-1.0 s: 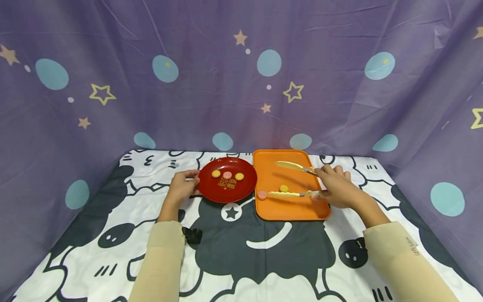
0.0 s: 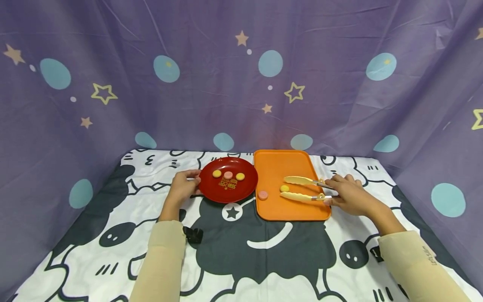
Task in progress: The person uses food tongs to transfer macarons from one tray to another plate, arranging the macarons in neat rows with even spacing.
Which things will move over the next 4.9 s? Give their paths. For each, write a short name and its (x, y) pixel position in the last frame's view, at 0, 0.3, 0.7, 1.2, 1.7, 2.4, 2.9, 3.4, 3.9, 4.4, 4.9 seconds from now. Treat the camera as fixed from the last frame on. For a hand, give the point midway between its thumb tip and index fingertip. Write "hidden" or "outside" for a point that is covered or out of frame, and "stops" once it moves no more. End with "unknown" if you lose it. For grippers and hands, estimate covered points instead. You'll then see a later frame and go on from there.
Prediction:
yellow-tipped metal tongs: (321, 190) (321, 191) (322, 191) (322, 190) (320, 186) (299, 176) (278, 170) (261, 170) (256, 174) (253, 177) (252, 177)
yellow macaron: (285, 189) (285, 189) (284, 188) (284, 188) (282, 183) (264, 173) (240, 170) (225, 172) (221, 177) (219, 182) (219, 182)
right hand: (317, 194) (318, 194) (319, 194) (318, 194) (317, 189) (298, 178) (275, 173) (258, 173) (252, 178) (249, 181) (248, 181)

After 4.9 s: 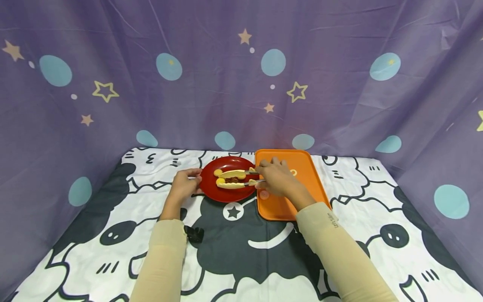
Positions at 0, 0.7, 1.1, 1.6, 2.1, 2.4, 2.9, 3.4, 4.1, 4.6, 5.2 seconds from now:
yellow-tipped metal tongs: (254, 177) (258, 175) (269, 173) (285, 175) (298, 180) (302, 184) (305, 190) (304, 191) (304, 191) (304, 192) (307, 186)
right hand: (249, 180) (255, 178) (265, 177) (281, 178) (293, 182) (297, 186) (300, 192) (300, 194) (300, 195) (300, 195) (304, 191)

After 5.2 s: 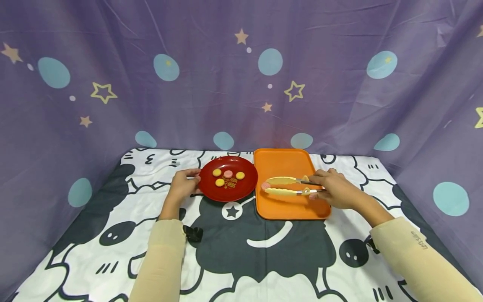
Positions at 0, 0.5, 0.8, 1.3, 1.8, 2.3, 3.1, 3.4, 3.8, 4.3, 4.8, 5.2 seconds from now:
yellow-tipped metal tongs: (306, 185) (302, 180) (294, 177) (278, 175) (269, 177) (266, 177) (264, 176) (266, 175) (269, 172) (281, 167) (295, 162) (314, 161)
pink macaron: (266, 185) (261, 179) (254, 177) (239, 177) (233, 180) stops
right hand: (302, 190) (299, 184) (290, 180) (275, 178) (266, 180) (263, 181) (261, 180) (262, 180) (265, 175) (273, 167) (288, 161) (307, 161)

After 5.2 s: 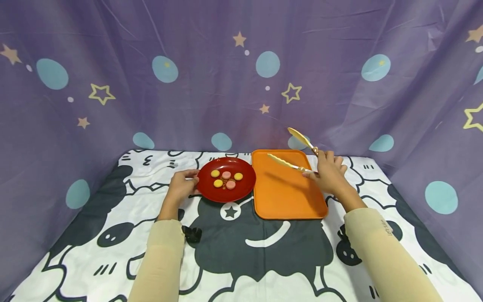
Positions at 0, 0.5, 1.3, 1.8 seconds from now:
yellow-tipped metal tongs: (311, 162) (338, 163) (342, 172) (340, 179)
right hand: (304, 161) (332, 166) (337, 174) (335, 180)

